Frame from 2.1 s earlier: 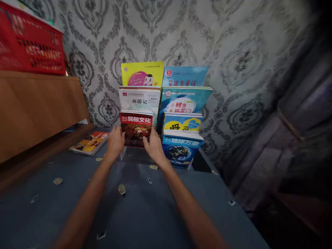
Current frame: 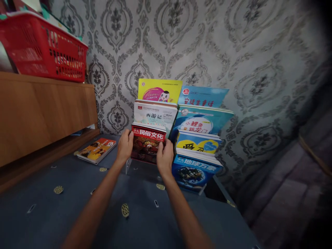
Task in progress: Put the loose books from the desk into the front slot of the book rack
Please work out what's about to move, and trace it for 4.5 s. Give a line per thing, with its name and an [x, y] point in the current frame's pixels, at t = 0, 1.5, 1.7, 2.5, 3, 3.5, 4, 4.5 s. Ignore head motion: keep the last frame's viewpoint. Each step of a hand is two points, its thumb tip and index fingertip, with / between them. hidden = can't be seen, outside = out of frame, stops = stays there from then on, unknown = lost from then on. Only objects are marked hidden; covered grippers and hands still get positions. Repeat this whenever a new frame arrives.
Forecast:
left hand: [131, 132]/[132, 138] [132, 133]/[133, 122] [132, 133]/[134, 122] [132, 133]/[135, 122] [126, 131]/[130, 125] [131, 134]/[134, 127] [131, 134]/[134, 130] [131, 134]/[134, 130]
right hand: [162, 142]/[161, 137] [162, 142]/[159, 138] [163, 142]/[159, 138] [155, 138]/[153, 126] [153, 139]/[153, 127] [154, 140]/[152, 126] [154, 153]/[163, 141] [154, 153]/[162, 141]

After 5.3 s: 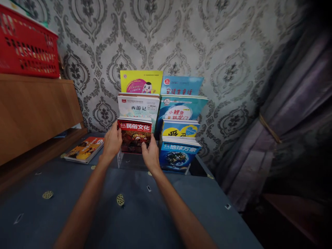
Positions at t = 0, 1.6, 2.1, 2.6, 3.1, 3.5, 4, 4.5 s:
orange illustrated storybook: [85, 149] [86, 151] [86, 166] [89, 172] [95, 192] [110, 199] [126, 208] [176, 222]
left hand: [119, 129]/[119, 121] [92, 160]/[90, 156] [88, 161]/[81, 162] [86, 164]/[81, 160] [92, 183]/[84, 183] [101, 179]/[99, 175] [111, 192]/[105, 189] [147, 210]/[145, 195]

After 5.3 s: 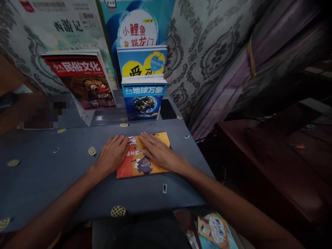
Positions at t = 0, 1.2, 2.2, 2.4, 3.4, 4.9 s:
orange illustrated storybook: [144, 156] [145, 155] [144, 161] [144, 162] [149, 167] [143, 149]
left hand: [129, 144]/[129, 144] [121, 149]/[124, 140] [136, 181]/[136, 157] [139, 194]/[139, 159] [137, 189]/[140, 174] [123, 138]/[127, 131]
right hand: [141, 151]/[136, 137] [151, 145]/[148, 135] [152, 179]/[146, 160] [139, 184]/[135, 156] [155, 164]/[148, 150] [166, 166]/[157, 156]

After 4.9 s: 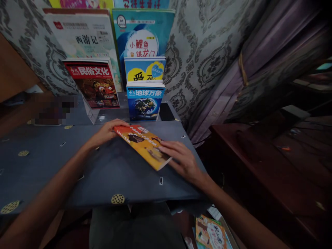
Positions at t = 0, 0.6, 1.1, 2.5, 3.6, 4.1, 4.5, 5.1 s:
orange illustrated storybook: [144, 144] [135, 154] [135, 153] [130, 153] [130, 151] [130, 152] [133, 153] [132, 147]
left hand: [126, 133]/[129, 128] [129, 135]/[133, 131] [130, 136]/[133, 132] [130, 138]/[132, 132] [150, 145]/[147, 144] [152, 146]/[146, 145] [145, 143]/[145, 141] [142, 170]/[148, 149]
right hand: [163, 158]/[155, 149] [128, 152]/[126, 149] [147, 142]/[149, 130] [156, 134]/[150, 132] [160, 130]/[155, 129] [162, 129]/[156, 129] [157, 135]/[153, 137] [152, 138]/[145, 134]

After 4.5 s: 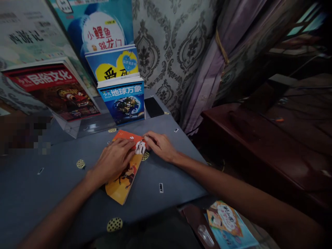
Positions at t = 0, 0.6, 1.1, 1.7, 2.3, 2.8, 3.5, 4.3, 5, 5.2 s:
orange illustrated storybook: [122, 164] [120, 157] [119, 156] [119, 157] [121, 158] [122, 157] [119, 157] [121, 155] [114, 157] [114, 157]
left hand: [134, 149]/[135, 146] [135, 182]/[140, 155] [130, 185]/[139, 163] [129, 182]/[137, 165] [116, 151]/[117, 139] [117, 150]/[116, 138] [109, 146]/[108, 134] [105, 143]/[106, 137] [96, 137]/[104, 135] [96, 137]/[105, 135]
right hand: [145, 137]/[142, 140] [140, 142]/[132, 138] [134, 152]/[126, 151] [129, 184]/[123, 152] [123, 155]/[125, 136] [125, 154]/[127, 134] [129, 174]/[127, 144] [130, 156]/[134, 134] [121, 135]/[124, 139] [123, 136]/[124, 140]

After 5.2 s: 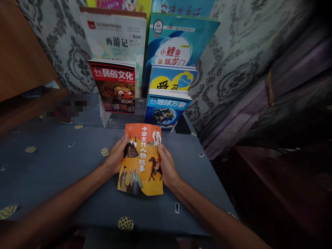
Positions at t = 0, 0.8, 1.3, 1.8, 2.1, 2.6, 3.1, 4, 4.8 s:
orange illustrated storybook: [141, 158] [137, 152] [140, 159] [139, 163] [140, 162] [128, 149] [122, 138] [121, 135] [103, 86]
left hand: [131, 134]/[137, 134] [128, 149]/[130, 139] [124, 165]/[134, 153] [108, 181]/[120, 164] [106, 177]/[117, 165] [99, 162]/[114, 152] [99, 147]/[117, 134] [100, 134]/[111, 130] [82, 86]/[84, 73]
right hand: [157, 142]/[153, 146] [159, 149]/[153, 145] [160, 166]/[153, 153] [159, 169]/[152, 160] [161, 168]/[156, 158] [149, 149]/[147, 152] [138, 143]/[137, 142] [137, 136]/[135, 132] [123, 86]/[119, 81]

